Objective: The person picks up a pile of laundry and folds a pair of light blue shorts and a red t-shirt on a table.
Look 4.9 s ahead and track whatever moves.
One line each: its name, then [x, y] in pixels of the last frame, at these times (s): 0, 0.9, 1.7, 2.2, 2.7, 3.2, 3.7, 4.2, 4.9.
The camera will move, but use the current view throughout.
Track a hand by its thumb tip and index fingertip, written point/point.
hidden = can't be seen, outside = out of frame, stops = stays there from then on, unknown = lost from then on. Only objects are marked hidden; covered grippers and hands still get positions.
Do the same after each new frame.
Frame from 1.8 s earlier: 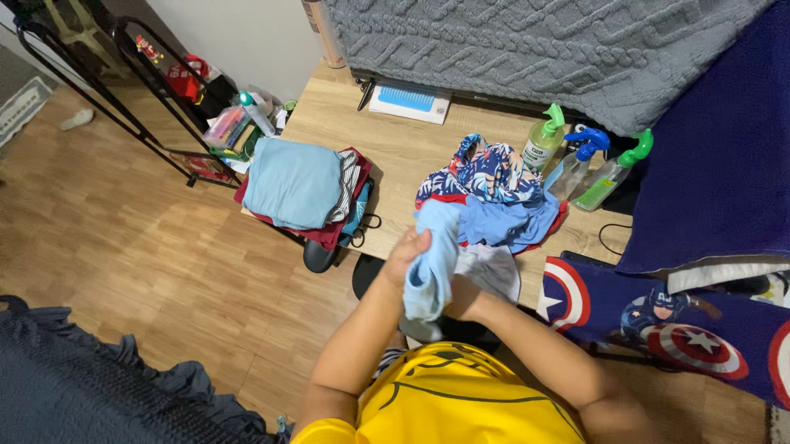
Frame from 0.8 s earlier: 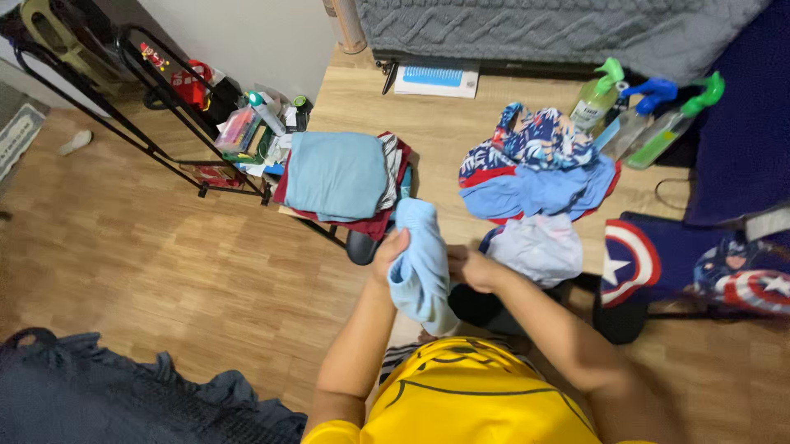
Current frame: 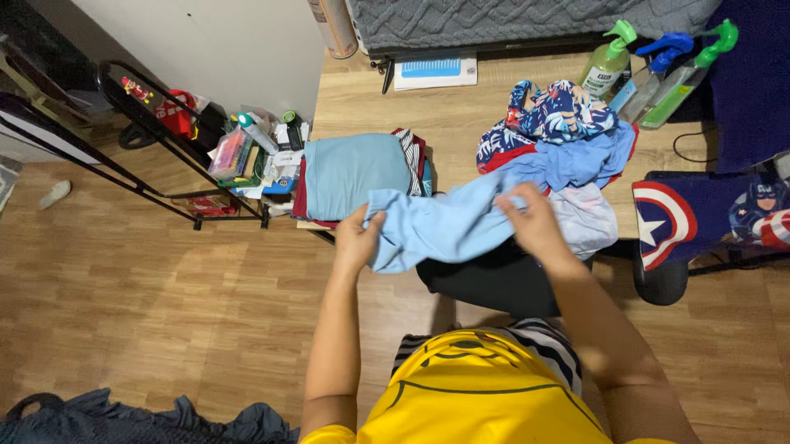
light blue shorts: [438, 227] [436, 236] [447, 239] [442, 240] [436, 241] [470, 232] [524, 211] [513, 195] [458, 192]
left hand: [382, 212]/[379, 200] [373, 218]/[363, 212] [443, 240]/[442, 229] [435, 232]/[429, 219] [425, 233]/[422, 223] [433, 205]/[426, 190] [485, 225]/[455, 165] [472, 197]/[464, 174] [414, 209]/[408, 185]
right hand: [497, 202]/[507, 201] [509, 205]/[513, 194] [468, 235]/[470, 199] [467, 238]/[462, 211] [456, 253]/[467, 232] [487, 229]/[489, 191] [547, 167]/[531, 141] [552, 165]/[537, 141] [498, 164]/[487, 156]

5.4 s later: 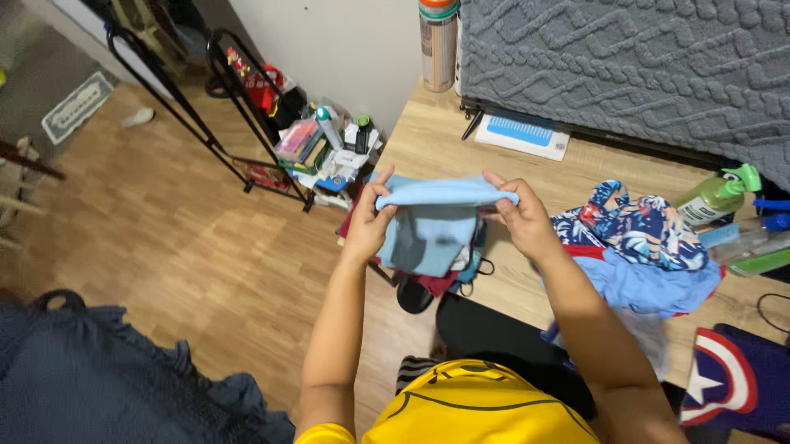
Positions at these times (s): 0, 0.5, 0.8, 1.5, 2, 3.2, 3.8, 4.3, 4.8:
light blue shorts: [438, 203] [404, 213] [402, 206] [423, 210] stops
navy tropical print shorts: [632, 227] [632, 227] [632, 227] [632, 227] [632, 227] [611, 236] [589, 237] [602, 316] [586, 286]
left hand: [398, 203]/[391, 195] [355, 232]/[364, 228] [416, 226]/[422, 214] [436, 221]/[427, 186] [436, 218]/[427, 184] [611, 207]/[623, 197] [600, 238]/[612, 233] [620, 295]/[648, 257] [532, 262]/[534, 239]
right hand: [499, 198]/[497, 195] [442, 270]/[441, 253] [430, 227]/[423, 214] [423, 234]/[440, 200] [452, 260]/[455, 230] [618, 291]/[609, 283] [640, 248]/[628, 235] [632, 301]/[621, 275] [715, 248]/[712, 235]

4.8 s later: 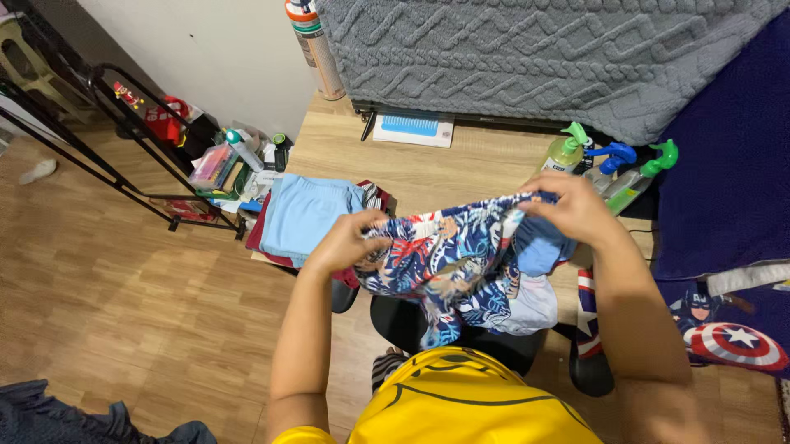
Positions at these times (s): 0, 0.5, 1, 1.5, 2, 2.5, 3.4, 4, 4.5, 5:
navy tropical print shorts: [451, 261] [465, 225] [441, 230] [465, 215] [445, 228] [418, 226] [320, 215] stops
red t-shirt: [585, 227] [585, 227] [585, 227] [585, 227] [585, 227] [585, 227] [585, 227] [585, 227] [477, 236] [562, 188]
left hand: [388, 247]/[388, 226] [443, 237]/[436, 190] [421, 221]/[414, 156] [411, 231]/[386, 169] [394, 222]/[375, 163] [355, 193]/[352, 173] [266, 242]/[257, 223] [339, 241]/[332, 210] [378, 226]/[380, 213] [501, 242]/[500, 231]
right hand: [523, 207]/[521, 197] [482, 218]/[484, 196] [477, 221]/[471, 190] [511, 159]/[497, 151] [490, 212]/[513, 153] [472, 203]/[467, 193] [345, 261]/[348, 252] [336, 264]/[332, 240] [432, 240]/[431, 224] [523, 236]/[535, 230]

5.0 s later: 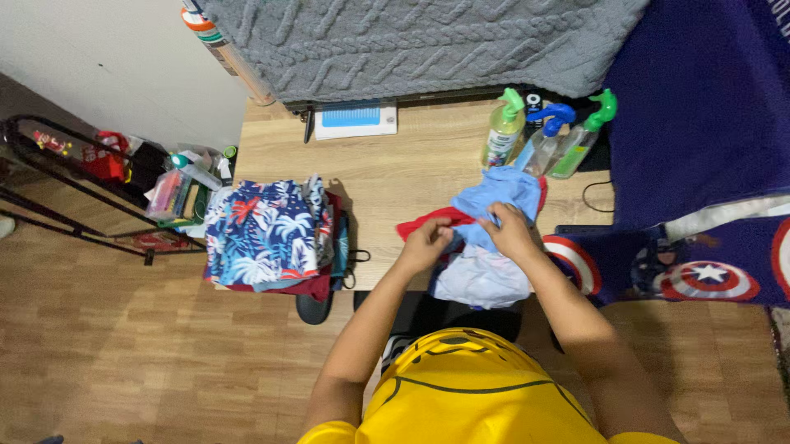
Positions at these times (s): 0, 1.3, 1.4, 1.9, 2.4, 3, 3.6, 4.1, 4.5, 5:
blue t-shirt: [500, 203] [451, 180] [460, 205] [460, 238] [445, 226] [464, 236] [476, 228] [462, 197] [463, 224] [472, 243]
left hand: [455, 231]/[453, 218] [407, 239]/[374, 202] [431, 255]/[404, 207] [407, 325]/[394, 280] [363, 278]/[357, 274] [375, 246]/[363, 226] [351, 249]/[343, 235] [329, 207]/[307, 203] [369, 264]/[360, 249] [384, 254]/[377, 241]
right hand: [477, 219]/[487, 210] [452, 235]/[447, 186] [446, 260]/[433, 212] [540, 237]/[528, 232] [557, 215]/[554, 206] [552, 192]/[537, 194] [578, 188]/[572, 182] [589, 164]/[581, 156] [551, 237]/[563, 210] [443, 252]/[443, 234]

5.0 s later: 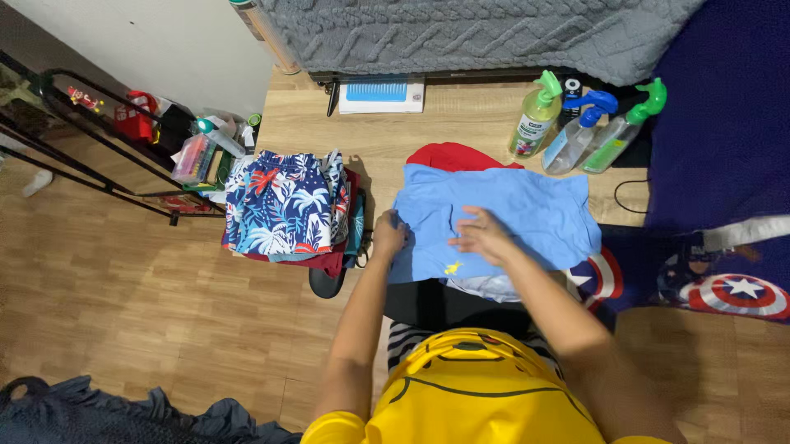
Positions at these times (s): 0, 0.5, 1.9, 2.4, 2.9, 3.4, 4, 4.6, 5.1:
blue t-shirt: [494, 222] [487, 198] [476, 241] [481, 239] [479, 243] [465, 242] [427, 249] [386, 226] [272, 187]
left hand: [402, 225]/[395, 211] [389, 218]/[395, 217] [394, 244]/[377, 224] [394, 252]/[388, 227] [488, 265]/[481, 230] [466, 244]/[467, 225] [389, 265]/[375, 235] [365, 240]/[368, 207] [225, 204]/[212, 180]
right hand: [464, 229]/[465, 210] [459, 222]/[448, 212] [551, 211]/[543, 191] [573, 227]/[565, 223] [556, 235]/[578, 221] [521, 218]/[530, 200] [467, 251]/[478, 240] [426, 221]/[423, 211] [331, 178]/[326, 172]

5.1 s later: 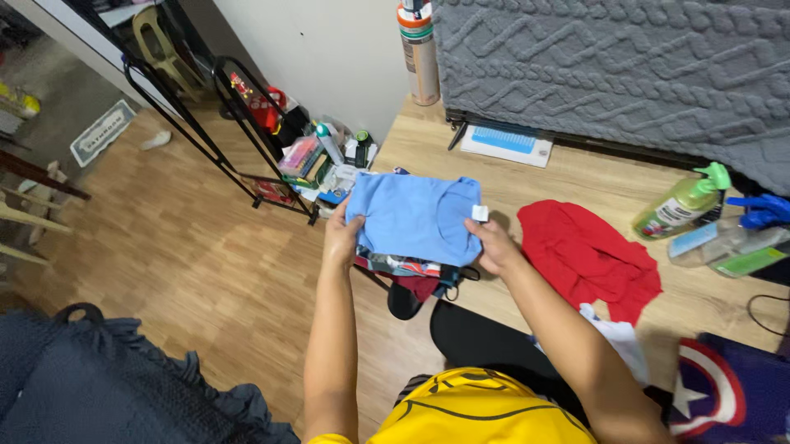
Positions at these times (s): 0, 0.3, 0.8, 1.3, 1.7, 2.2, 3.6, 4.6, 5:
red t-shirt: [589, 257] [589, 257] [589, 257] [557, 248] [550, 242] [567, 257] [579, 274] [601, 281] [550, 292]
left hand: [364, 219]/[358, 194] [372, 206]/[359, 182] [428, 221]/[417, 193] [534, 264]/[531, 227] [556, 247]/[548, 219] [574, 243]/[558, 214] [520, 260]/[519, 234] [528, 241]/[532, 239] [574, 259]/[589, 254]
right hand: [468, 224]/[460, 215] [445, 226]/[453, 201] [458, 245]/[470, 218] [582, 223]/[584, 220] [582, 257]/[616, 219] [602, 266]/[589, 270] [674, 258]/[634, 245] [678, 282]/[685, 253] [574, 293]/[580, 276]

